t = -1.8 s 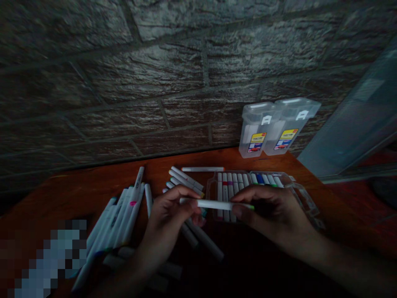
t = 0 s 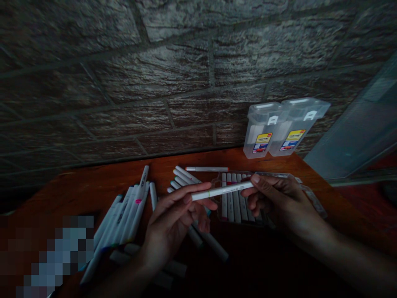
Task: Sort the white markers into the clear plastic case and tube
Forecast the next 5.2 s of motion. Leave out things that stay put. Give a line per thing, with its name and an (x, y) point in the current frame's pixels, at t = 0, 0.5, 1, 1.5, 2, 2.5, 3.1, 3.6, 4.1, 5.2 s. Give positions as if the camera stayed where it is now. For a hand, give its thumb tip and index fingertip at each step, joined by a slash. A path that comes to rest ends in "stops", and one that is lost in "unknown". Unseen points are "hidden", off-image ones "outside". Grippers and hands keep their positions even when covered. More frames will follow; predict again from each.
white marker with lime green end: (222, 190) (223, 192) (225, 193) (227, 196) (229, 206) (231, 218) (229, 211) (221, 205) (220, 202) (224, 189)
left hand: (193, 196)/(209, 183) (199, 196)/(210, 186) (206, 196)/(212, 189) (212, 199)/(212, 196) (216, 210)/(217, 207) (220, 222)/(222, 222) (215, 208)/(219, 208) (205, 195)/(209, 199) (201, 193)/(206, 196) (199, 196)/(212, 183)
right hand: (250, 178)/(245, 191) (250, 178)/(245, 191) (251, 181)/(247, 193) (250, 185)/(247, 197) (236, 207)/(237, 206) (230, 223)/(234, 220) (236, 215)/(232, 212) (242, 211)/(234, 209) (246, 206)/(235, 203) (253, 177)/(249, 183)

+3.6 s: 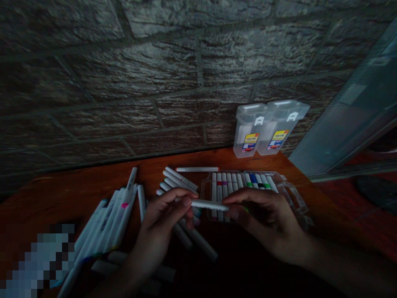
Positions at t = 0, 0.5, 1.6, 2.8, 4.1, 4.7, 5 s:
white marker with lime green end: (210, 205) (209, 203) (213, 189) (213, 196) (214, 215) (197, 200) (197, 199)
left hand: (193, 196)/(198, 199) (190, 194)/(195, 196) (187, 198)/(201, 184) (196, 197)/(200, 193) (207, 213)/(210, 213) (186, 187)/(184, 191) (184, 185)/(181, 190)
right hand: (229, 210)/(222, 208) (234, 205)/(222, 203) (240, 176)/(237, 182) (233, 188)/(228, 187) (219, 218)/(223, 221) (224, 211)/(214, 203) (228, 216)/(214, 197)

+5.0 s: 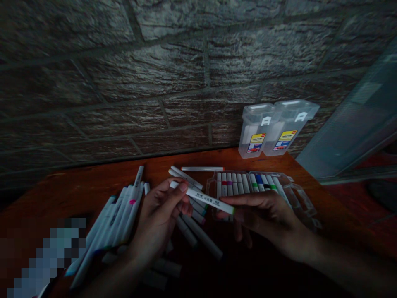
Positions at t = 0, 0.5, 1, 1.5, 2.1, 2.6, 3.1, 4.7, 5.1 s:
white marker with lime green end: (203, 198) (202, 200) (209, 215) (229, 242) (232, 247) (221, 211) (230, 256) (227, 218) (228, 222)
left hand: (191, 184)/(188, 189) (190, 186)/(191, 182) (202, 218)/(212, 207) (230, 252)/(239, 230) (228, 252)/(240, 232) (223, 229)/(228, 224) (230, 223)/(235, 237) (223, 238)/(226, 217) (219, 233)/(226, 219)
right hand: (234, 215)/(220, 196) (230, 222)/(214, 208) (225, 225)/(214, 222) (227, 223)/(216, 218) (227, 224)/(216, 220) (226, 232)/(214, 225) (235, 222)/(213, 204) unknown

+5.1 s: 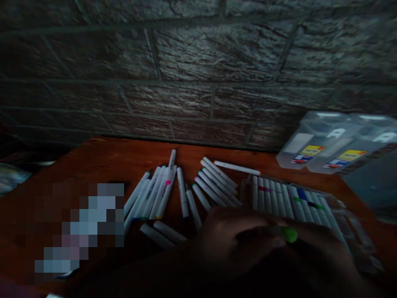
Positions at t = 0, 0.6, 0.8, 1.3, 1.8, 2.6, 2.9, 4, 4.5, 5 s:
white marker with lime green end: (284, 233) (270, 240) (272, 242) (284, 261) (325, 230) (349, 229) (338, 220) hidden hidden (339, 229)
left hand: (281, 243)/(291, 231) (270, 242)/(295, 235) (271, 242)/(298, 238) (282, 252)/(312, 257) (283, 256)/(335, 263) (363, 282)/(368, 279) (356, 261)/(357, 261) (107, 182)/(100, 182) (113, 188)/(102, 186) (190, 215)/(191, 212)
right hand: (272, 240)/(256, 222) (272, 237)/(257, 223) (273, 238)/(258, 224) (283, 220)/(264, 212) (343, 194)/(326, 175) (342, 200)/(337, 194) (334, 202)/(328, 198) unknown

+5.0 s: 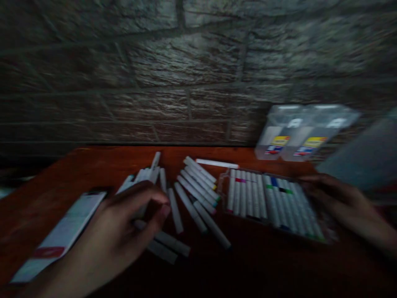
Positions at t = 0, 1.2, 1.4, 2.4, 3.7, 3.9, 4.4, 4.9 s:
left hand: (163, 209)/(165, 206) (298, 241)/(290, 241) (257, 209)/(256, 212) (229, 179)/(228, 171) (230, 175)/(225, 168) stops
right hand: (298, 177)/(292, 178) (310, 184)/(302, 177) (315, 181)/(306, 176) (326, 184)/(317, 189) (336, 183)/(326, 186) stops

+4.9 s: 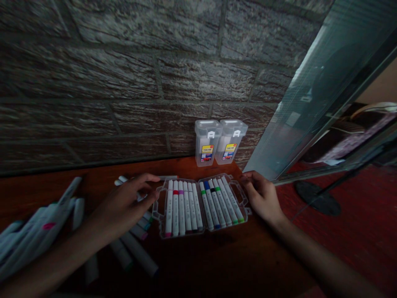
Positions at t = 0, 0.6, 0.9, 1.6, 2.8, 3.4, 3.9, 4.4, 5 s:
white marker with lime green end: (233, 199) (232, 199) (232, 197) (233, 197) (233, 197) (230, 193) (228, 190) (228, 188) (208, 182)
clear plastic hinged marker case: (201, 206) (200, 205) (199, 205) (200, 205) (198, 206) (199, 207) (199, 207) (203, 211) (193, 214)
left hand: (160, 189)/(162, 182) (160, 195)/(164, 186) (158, 197)/(162, 186) (155, 200)/(160, 186) (157, 202)/(162, 187) (160, 207)/(164, 193) (160, 211)/(166, 201) (163, 224)/(172, 211) (168, 245)/(182, 240)
right hand: (243, 178)/(240, 181) (245, 178)/(243, 182) (244, 180)/(242, 183) (241, 180)/(239, 180) (241, 181)/(239, 180) (239, 182)/(237, 177) (239, 184)/(234, 173) (239, 181)/(234, 171) (216, 170)/(216, 174)

